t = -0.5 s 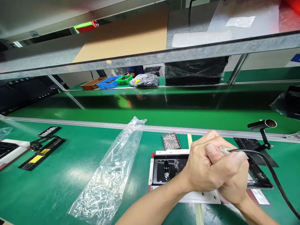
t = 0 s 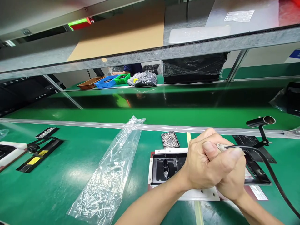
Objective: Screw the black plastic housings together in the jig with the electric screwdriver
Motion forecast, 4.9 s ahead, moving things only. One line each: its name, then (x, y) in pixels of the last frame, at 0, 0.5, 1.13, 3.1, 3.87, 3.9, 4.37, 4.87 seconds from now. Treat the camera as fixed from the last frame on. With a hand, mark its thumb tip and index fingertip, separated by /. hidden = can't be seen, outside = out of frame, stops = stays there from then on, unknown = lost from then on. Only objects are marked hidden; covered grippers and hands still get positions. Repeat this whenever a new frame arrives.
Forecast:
left hand: (247, 148)/(233, 161) (240, 148)/(232, 158) (245, 150)/(234, 161) (244, 151)/(226, 164) (247, 151)/(229, 161) (247, 151)/(229, 161) (249, 154)/(226, 167) (249, 155)/(230, 166)
right hand: (197, 146)/(214, 166) (196, 145)/(214, 168) (196, 147)/(214, 167) (198, 144)/(210, 165) (198, 146)/(209, 164) (198, 146)/(209, 164) (205, 144)/(210, 166) unknown

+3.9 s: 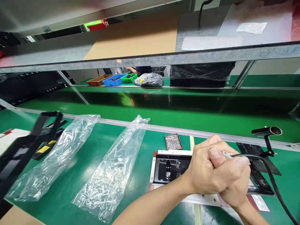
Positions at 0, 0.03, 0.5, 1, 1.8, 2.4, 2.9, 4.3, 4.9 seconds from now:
corded electric screwdriver with yellow grip: (225, 158) (225, 158) (226, 159) (227, 160) (227, 161) (227, 161) (227, 161) (220, 170) (220, 169)
left hand: (254, 158)/(234, 166) (254, 158)/(234, 166) (255, 161)/(231, 172) (255, 162)/(235, 171) (251, 165)/(227, 175) (250, 165)/(230, 175) (252, 165)/(236, 175) (172, 162)/(174, 155) (166, 160)/(174, 157)
right hand: (205, 149)/(214, 168) (205, 149)/(214, 168) (212, 148)/(215, 170) unknown

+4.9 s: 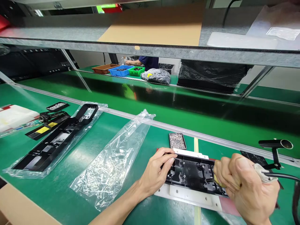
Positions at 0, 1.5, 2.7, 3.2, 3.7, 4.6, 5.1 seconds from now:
corded electric screwdriver with yellow grip: (237, 176) (263, 163) (244, 157) (256, 156) (243, 156) (234, 157) (228, 155)
right hand: (231, 155)/(245, 185) (267, 138)/(271, 168) (252, 139)/(259, 164) (274, 130)/(280, 153) (261, 131)/(264, 154) (247, 136)/(245, 162) (231, 135)/(236, 162)

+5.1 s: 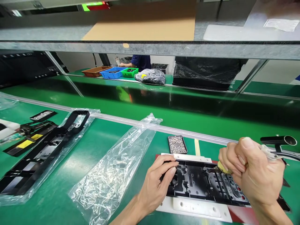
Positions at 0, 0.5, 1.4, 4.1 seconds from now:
corded electric screwdriver with yellow grip: (237, 162) (242, 162) (239, 148) (251, 151)
left hand: (172, 168)/(181, 164) (145, 173)/(142, 158) (260, 162)/(241, 134) (280, 150)/(260, 156)
right hand: (238, 139)/(246, 169) (243, 137)/(242, 167) (221, 137)/(230, 156) (235, 139)/(220, 150)

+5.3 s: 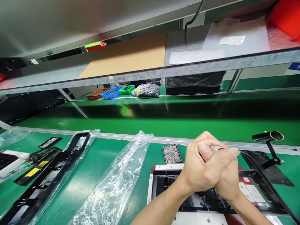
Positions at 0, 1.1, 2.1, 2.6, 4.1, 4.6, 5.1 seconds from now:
left hand: (249, 151)/(234, 159) (248, 151)/(235, 161) (246, 148)/(232, 164) (243, 149)/(230, 164) (244, 149)/(233, 163) (242, 148)/(233, 164) (242, 148)/(230, 162)
right hand: (195, 149)/(204, 162) (194, 149)/(209, 165) (200, 148)/(207, 165) (200, 147)/(206, 162) unknown

